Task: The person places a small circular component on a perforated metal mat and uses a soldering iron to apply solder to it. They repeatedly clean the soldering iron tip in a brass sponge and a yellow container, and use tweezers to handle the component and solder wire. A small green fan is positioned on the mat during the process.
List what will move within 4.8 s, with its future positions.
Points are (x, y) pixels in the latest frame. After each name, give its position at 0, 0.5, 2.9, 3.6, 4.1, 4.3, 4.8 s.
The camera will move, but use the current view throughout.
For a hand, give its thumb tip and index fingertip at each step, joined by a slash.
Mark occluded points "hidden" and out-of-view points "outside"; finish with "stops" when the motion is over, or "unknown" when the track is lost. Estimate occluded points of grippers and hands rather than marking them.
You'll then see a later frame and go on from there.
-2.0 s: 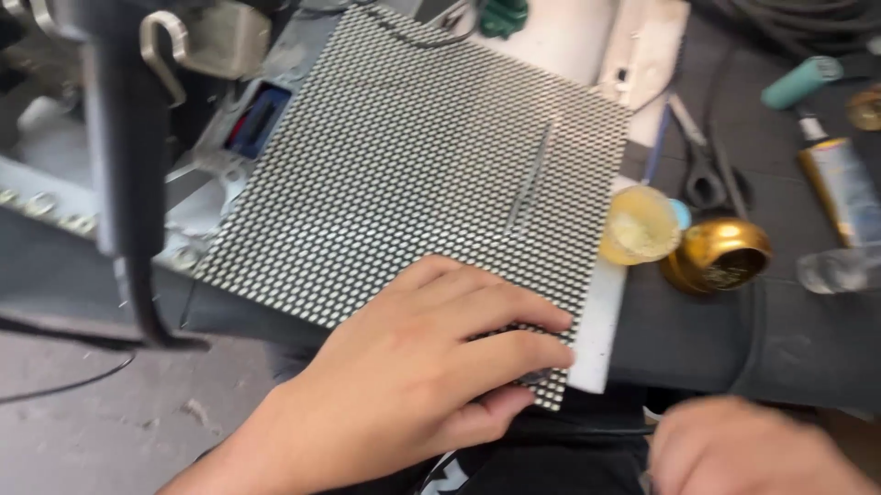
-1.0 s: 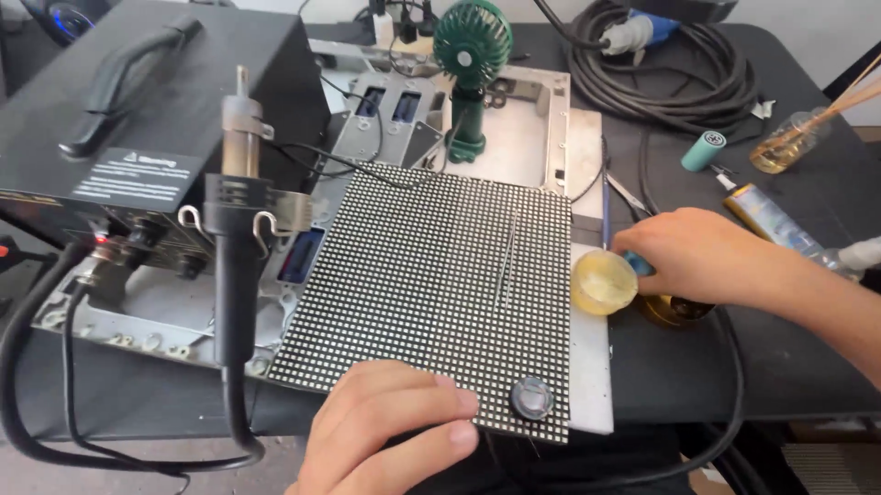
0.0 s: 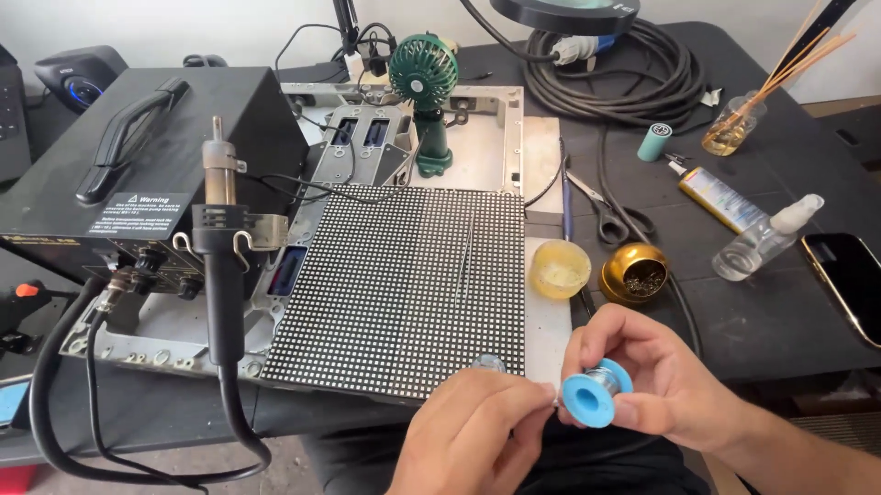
blue solder wire spool: (596, 393) (584, 315) (496, 298) stops
black-handled soldering iron: hidden outside (661, 378) (657, 370) (685, 368) (694, 361) (711, 237)
gold tip cleaner with brass sponge: (635, 272) (635, 272) (621, 363) (618, 367) (617, 371) stops
left hand: (545, 400)/(548, 395) (441, 469)/(411, 457) (625, 458)/(628, 418) (635, 438)/(616, 412) (639, 424)/(614, 429) (651, 418)/(625, 421) (639, 271)/(626, 250)
right hand: (609, 407)/(594, 365) (586, 338)/(586, 289) (612, 379)/(620, 318) (615, 382)/(622, 320) (616, 387)/(624, 322) (621, 386)/(626, 323) (619, 393)/(635, 327)

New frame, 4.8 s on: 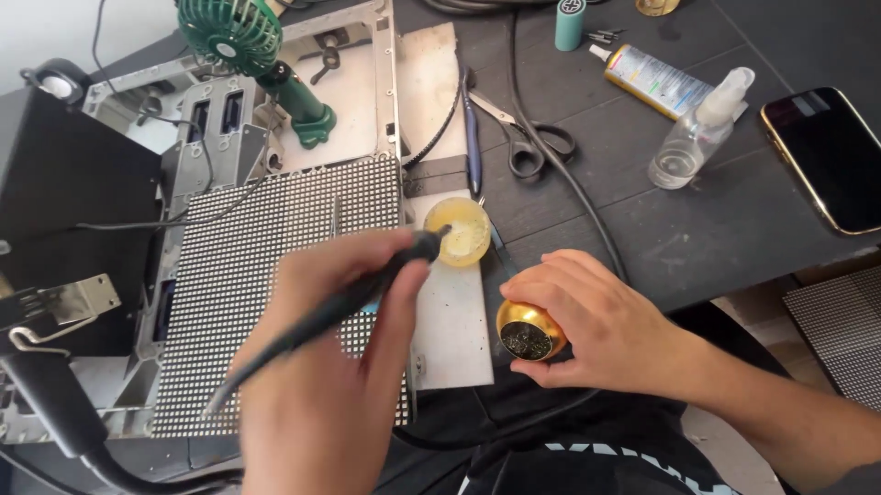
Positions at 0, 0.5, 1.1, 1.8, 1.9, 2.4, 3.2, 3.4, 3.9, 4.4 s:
black-handled soldering iron: (392, 267) (424, 217) (413, 345) (499, 406) (498, 399) (494, 403) hidden hidden hidden (491, 374)
gold tip cleaner with brass sponge: (530, 330) (534, 331) (530, 331) (528, 330) (527, 332) (526, 331) (550, 245) (554, 232) stops
left hand: (413, 279)/(383, 258) (444, 225)/(435, 209) (416, 349)/(380, 334) (515, 416)/(498, 427) (513, 413)/(498, 425) (509, 408)/(503, 421) unknown
right hand: (510, 366)/(509, 295) (513, 368)/(511, 297) (510, 366)/(508, 296) (517, 364)/(500, 300) (518, 364)/(501, 300) (510, 370)/(500, 300) (524, 286)/(527, 210) (552, 276)/(567, 182) (789, 159)/(873, 95) (706, 209)/(747, 167)

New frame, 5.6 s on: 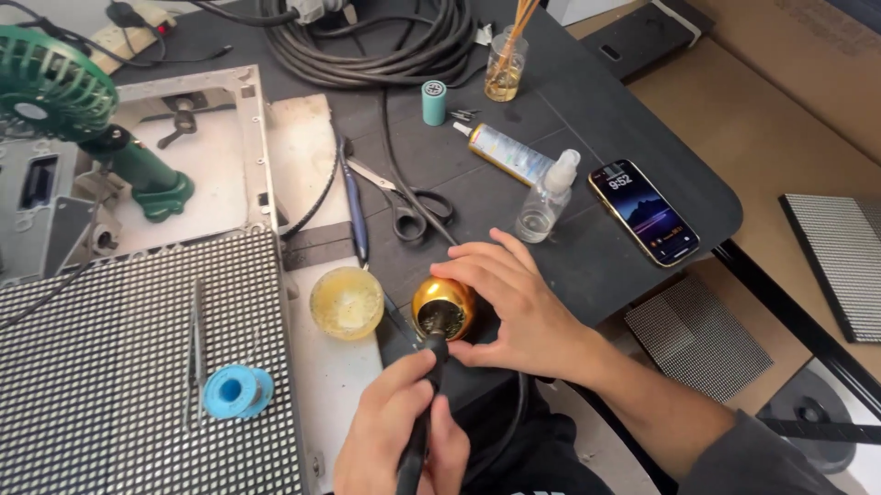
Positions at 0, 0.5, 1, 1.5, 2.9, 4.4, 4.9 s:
blue solder wire spool: (238, 392) (238, 392) (238, 392) (238, 392) outside hidden hidden
black-handled soldering iron: (429, 368) (423, 381) outside outside outside hidden hidden
gold tip cleaner with brass sponge: (443, 308) (443, 308) (433, 290) (442, 295) stops
right hand: (446, 342)/(436, 274) (439, 345)/(427, 279) (423, 340)/(411, 266) outside/(237, 453) outside unknown

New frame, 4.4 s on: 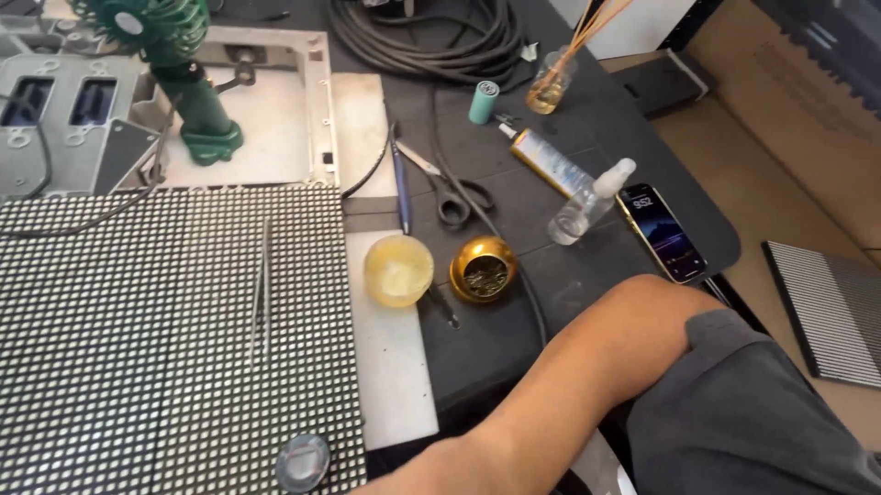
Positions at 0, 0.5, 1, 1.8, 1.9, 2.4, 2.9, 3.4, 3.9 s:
blue solder wire spool: hidden hidden (372, 460) (410, 485) stops

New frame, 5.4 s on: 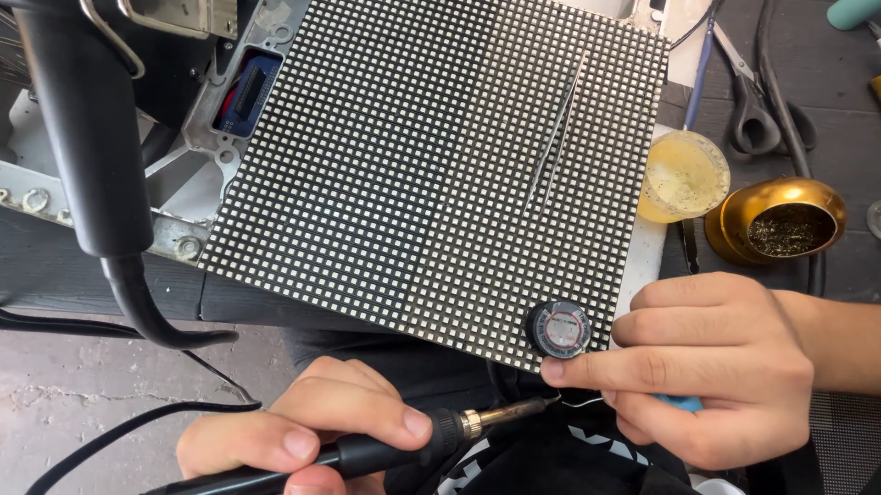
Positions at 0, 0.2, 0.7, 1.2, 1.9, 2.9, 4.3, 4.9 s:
blue solder wire spool: (677, 401) (678, 399) (680, 397) (681, 396) (683, 395) (685, 397) (702, 400) (702, 398)
left hand: (285, 485)/(292, 447) (286, 485)/(293, 447) (289, 482)/(295, 445) (290, 477)/(297, 443) (297, 474)/(302, 438) (300, 479)/(305, 443) (300, 479)/(303, 446) (309, 474)/(307, 446)
right hand: (618, 379)/(644, 391) (622, 392)/(643, 388) (621, 406)/(647, 386) (625, 408)/(641, 384) (621, 402)/(646, 382) (624, 400)/(659, 389) (647, 439)/(649, 399) (641, 425)/(646, 395)

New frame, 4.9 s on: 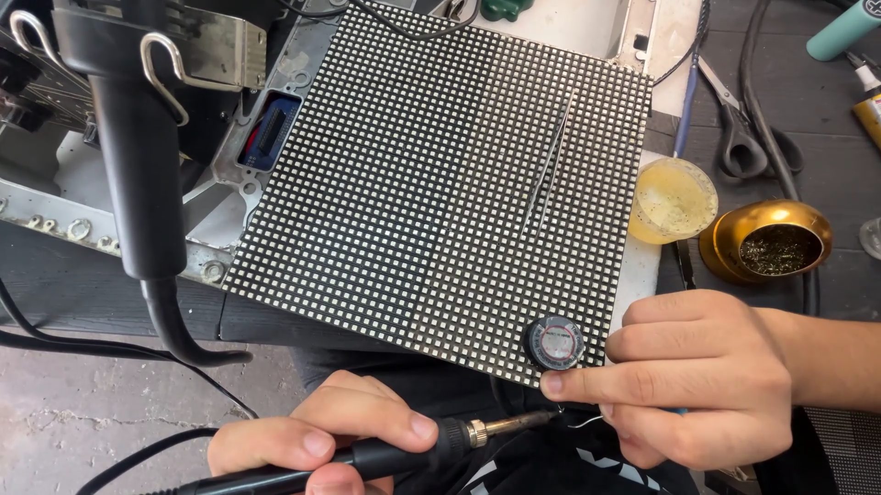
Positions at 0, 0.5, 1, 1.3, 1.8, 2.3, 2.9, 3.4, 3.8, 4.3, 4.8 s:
blue solder wire spool: (676, 410) (675, 410) (675, 410) (675, 410) (675, 411) (677, 412) (678, 412) (682, 413) (664, 297) (640, 150) (628, 159)
black-handled soldering iron: (399, 451) (398, 450) (398, 450) (398, 447) (399, 448) (401, 449) (399, 448) (400, 450) (403, 462) outside outside
left hand: (318, 474)/(317, 450) (313, 470)/(315, 444) (313, 469)/(313, 448) (309, 471)/(312, 444) (311, 472)/(315, 443) (321, 469)/(314, 447) (320, 465)/(312, 445) (319, 468)/(317, 449) outside/(298, 470) outside outside
right hand: (619, 435)/(628, 408) (619, 437)/(628, 410) (618, 434)/(630, 409) (616, 433)/(628, 408) (615, 432)/(633, 409) (618, 436)/(630, 411) (617, 426)/(638, 412) (623, 434)/(642, 412) (689, 443)/(690, 424) (601, 174)/(590, 132) (575, 198)/(563, 126)

